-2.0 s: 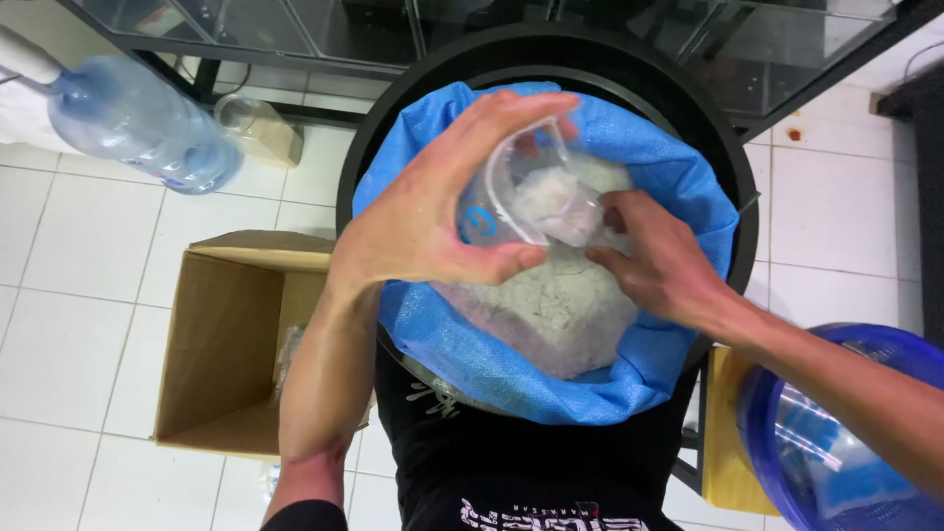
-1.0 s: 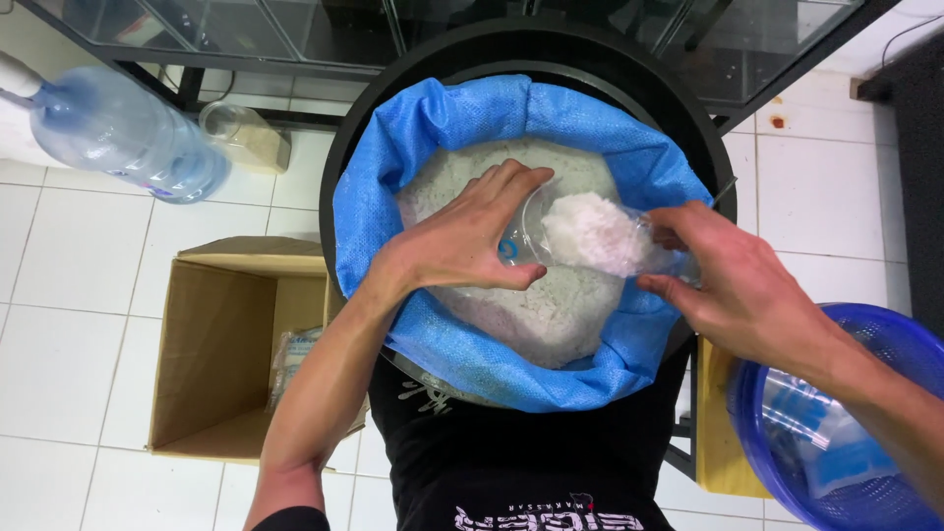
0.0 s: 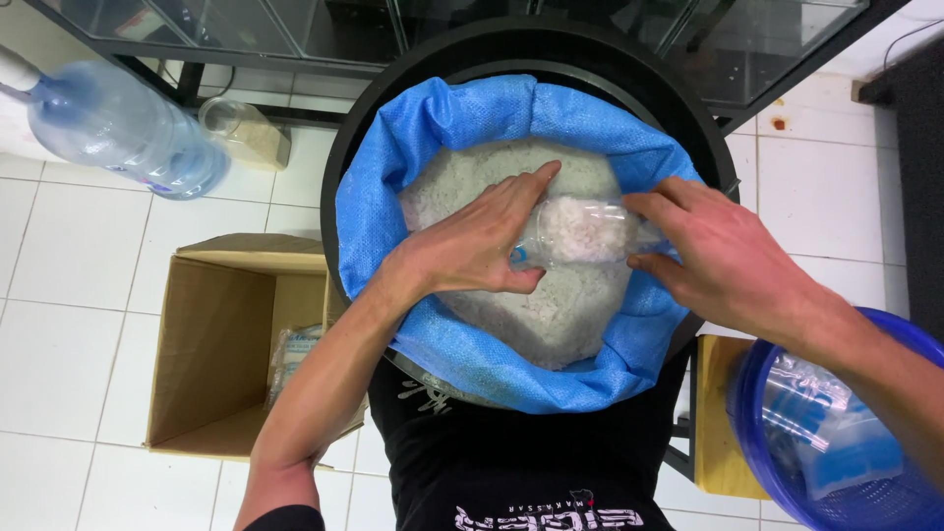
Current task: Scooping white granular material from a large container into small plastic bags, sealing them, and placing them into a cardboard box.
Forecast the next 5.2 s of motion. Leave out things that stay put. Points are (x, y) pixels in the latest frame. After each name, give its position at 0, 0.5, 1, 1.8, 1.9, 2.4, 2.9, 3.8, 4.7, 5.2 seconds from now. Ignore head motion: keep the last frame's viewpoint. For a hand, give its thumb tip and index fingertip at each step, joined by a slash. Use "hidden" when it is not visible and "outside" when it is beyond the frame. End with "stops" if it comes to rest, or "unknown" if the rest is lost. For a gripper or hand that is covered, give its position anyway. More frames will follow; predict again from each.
clear plastic zip bag with blue print: (529, 240) (529, 240) (534, 230) (500, 230) (499, 239) (495, 254) (488, 245) (545, 233) (567, 257) (560, 251)
clear cut-bottle scoop: (602, 232) (595, 219) (599, 202) (616, 213) (590, 214) (501, 162) (519, 181) (674, 206) (650, 240) (612, 222)
left hand: (538, 278)/(556, 165) (538, 278)/(557, 164) (543, 270)/(555, 148) (504, 278)/(520, 169) (502, 289)/(522, 175) (518, 313)/(520, 193) (517, 301)/(509, 184) (568, 292)/(555, 185) (586, 297)/(591, 208) (581, 296)/(575, 196)
right hand: (633, 264)/(629, 200) (642, 247)/(635, 188) (637, 245)/(643, 158) (654, 260)/(650, 173) (620, 256)/(625, 199) (523, 196)/(528, 197) (527, 224)/(536, 189) (693, 271)/(707, 213) (694, 276)/(684, 214) (682, 221)/(663, 171)

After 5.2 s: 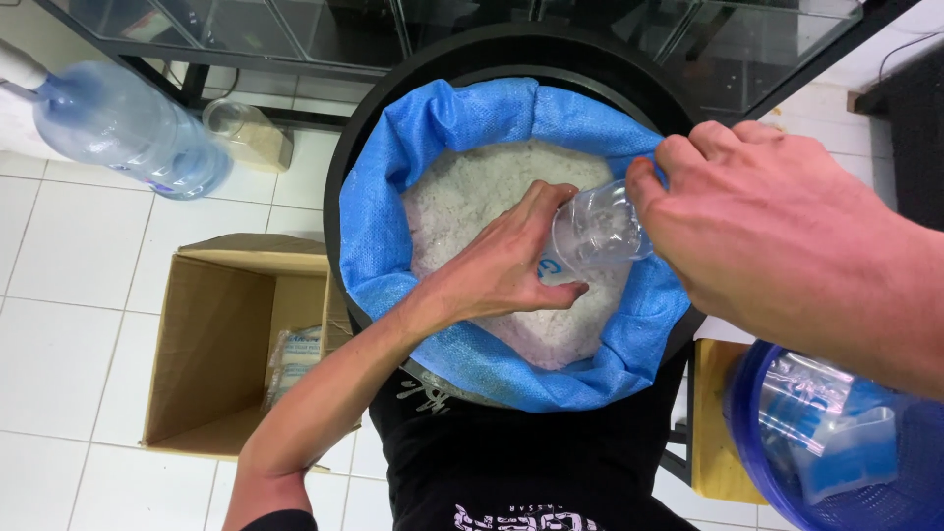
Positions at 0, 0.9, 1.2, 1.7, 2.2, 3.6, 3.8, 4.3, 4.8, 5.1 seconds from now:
clear plastic zip bag with blue print: (562, 251) (495, 284) (491, 277) (503, 246) (534, 246) (554, 265) (550, 266) (516, 234) (505, 257) (509, 257)
clear cut-bottle scoop: (614, 223) (501, 185) (471, 174) (579, 186) (658, 211) (610, 243) (606, 242) (683, 199) (591, 197) (549, 183)
left hand: (582, 295)/(577, 197) (498, 333)/(509, 234) (500, 328)/(509, 225) (524, 298)/(516, 195) (553, 301)/(544, 194) (574, 312)/(572, 217) (574, 314)/(569, 213) (524, 278)/(517, 191) (506, 295)/(506, 207) (512, 296)/(515, 203)
right hand: (682, 222)/(664, 173) (521, 216)/(521, 177) (479, 219)/(473, 176) (594, 237)/(611, 192) (673, 267)/(690, 201) (677, 247)/(652, 189) (678, 241)/(657, 184) (727, 241)/(740, 141) (606, 243)/(630, 206) (569, 221)/(584, 190)

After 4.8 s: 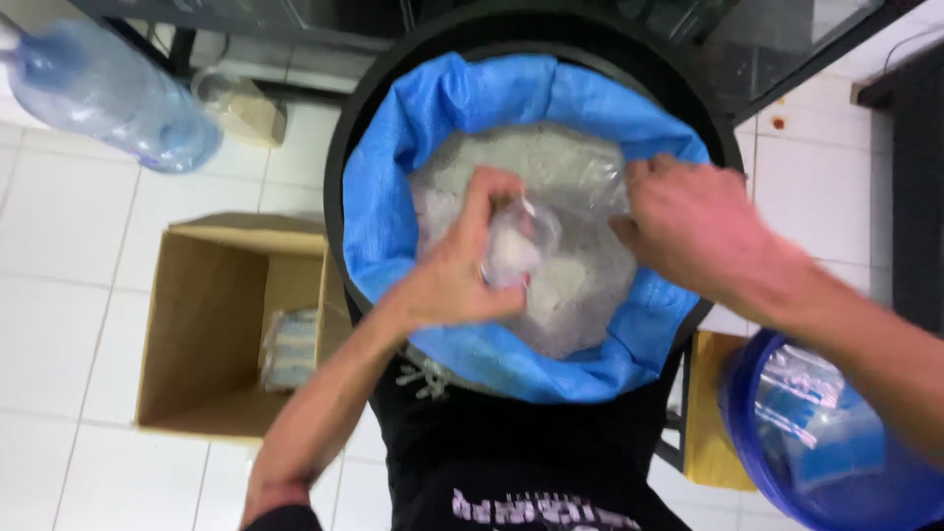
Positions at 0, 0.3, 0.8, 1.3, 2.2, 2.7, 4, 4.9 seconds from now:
clear plastic zip bag with blue print: (518, 243) (522, 243) (514, 232) (534, 234) (570, 239) (579, 242) (515, 243) (513, 241)
clear cut-bottle scoop: (605, 183) (558, 166) (501, 154) (594, 178) (678, 233) (638, 226) (576, 177) (586, 172)
left hand: (517, 283)/(521, 192) (523, 284)/(530, 188) (524, 278)/(521, 193) (549, 282)/(545, 178) (586, 284)/(585, 200) (593, 285)/(593, 205) (527, 292)/(535, 200) (532, 287)/(533, 199)
right hand: (618, 232)/(644, 194) (577, 207)/(594, 176) (510, 196)/(522, 163) (606, 239)/(633, 198) (717, 279)/(726, 203) (690, 224)/(706, 201) (589, 222)/(621, 184) (594, 235)/(621, 194)

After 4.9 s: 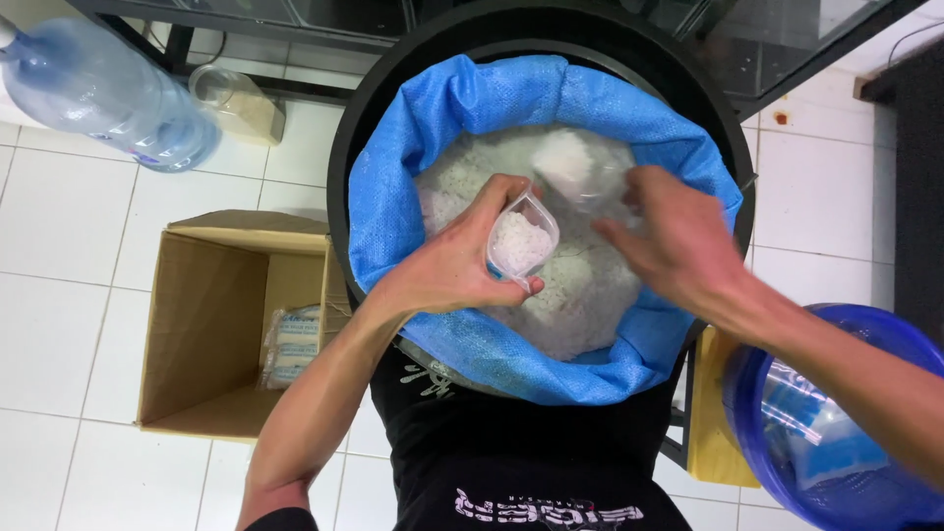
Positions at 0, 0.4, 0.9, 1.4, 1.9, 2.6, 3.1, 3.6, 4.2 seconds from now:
clear plastic zip bag with blue print: (519, 242) (572, 235) (582, 241) (579, 239) (570, 240) (530, 241) (533, 242) (539, 240) (551, 234)
clear cut-bottle scoop: (593, 171) (713, 214) (656, 237) (660, 228) (642, 236) (598, 225) (614, 230) (614, 230) hidden
left hand: (538, 288)/(539, 199) (579, 285)/(580, 201) (592, 290)/(594, 205) (589, 290)/(593, 196) (580, 291)/(587, 193) (545, 299)/(556, 191) (541, 327)/(557, 184) (547, 198)/(551, 200) (536, 203)/(522, 216)
right hand: (599, 234)/(627, 192) (739, 280)/(765, 211) (679, 274)/(706, 199) (696, 275)/(732, 191) (663, 280)/(673, 187) (608, 250)/(589, 227) (558, 320)/(590, 267) (545, 268)/(564, 287) (606, 207)/(607, 215)

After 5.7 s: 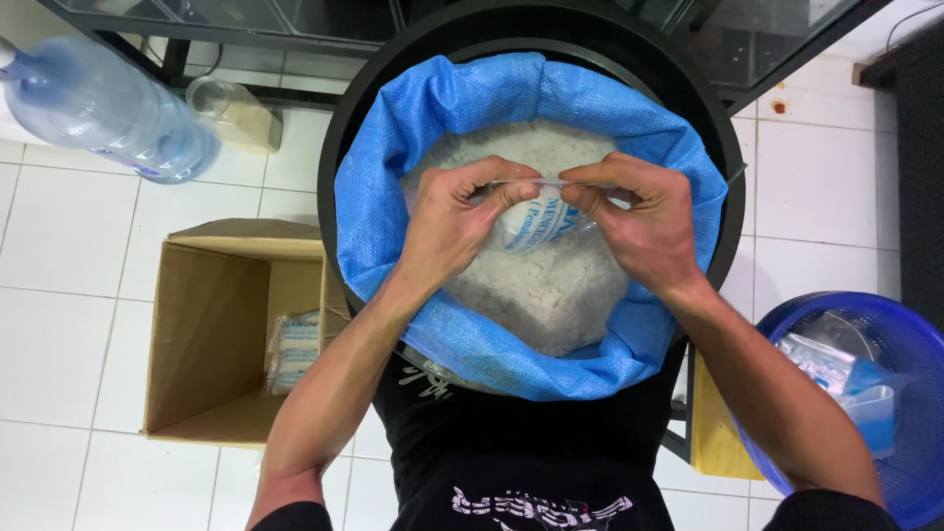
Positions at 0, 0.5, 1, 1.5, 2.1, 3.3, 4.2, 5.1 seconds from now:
left hand: (540, 183)/(544, 177) (538, 184)/(544, 184) (542, 171)/(537, 204) (548, 175)/(549, 187) (539, 178)/(546, 182) (542, 174)/(548, 188) (554, 186)/(562, 192) (528, 170)/(532, 179)
right hand: (558, 187)/(559, 177) (563, 187)/(558, 186) (540, 194)/(546, 188) (546, 190)/(550, 191) (547, 190)/(549, 187) (563, 189)/(567, 185) (559, 189)/(562, 191) (592, 181)/(590, 185)

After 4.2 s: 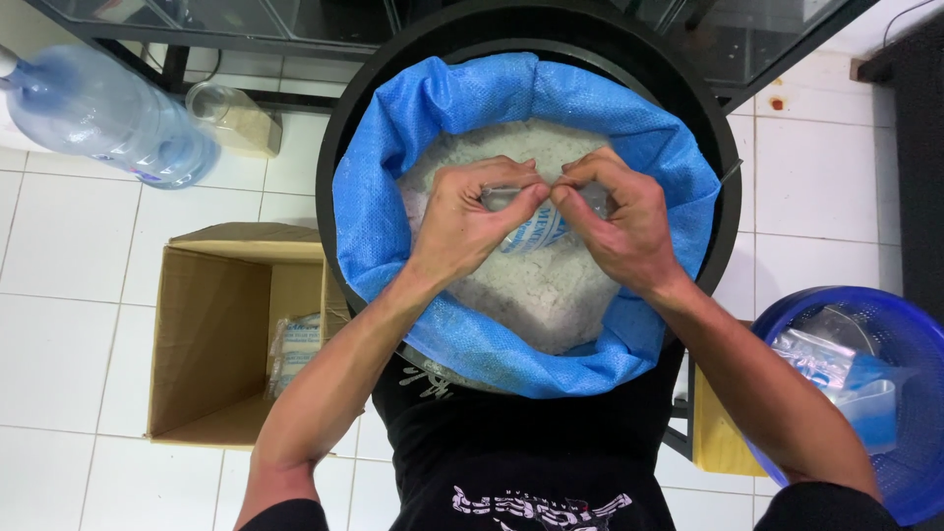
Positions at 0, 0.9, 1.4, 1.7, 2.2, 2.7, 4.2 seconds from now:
clear plastic zip bag with blue print: (537, 221) (541, 212) (537, 220) (544, 217) (545, 216) (541, 210) (285, 206)
left hand: (549, 185)/(556, 190) (523, 169)/(527, 178) (540, 192)/(543, 191) (524, 186)/(527, 188) (519, 183)/(508, 188) (503, 226)/(502, 142) (192, 282)/(281, 206)
right hand: (554, 188)/(557, 190) (587, 179)/(585, 183) (559, 186)/(558, 191) (592, 189)/(588, 196) (600, 191)/(602, 198) (595, 183)/(588, 182) (285, 173)/(306, 123)

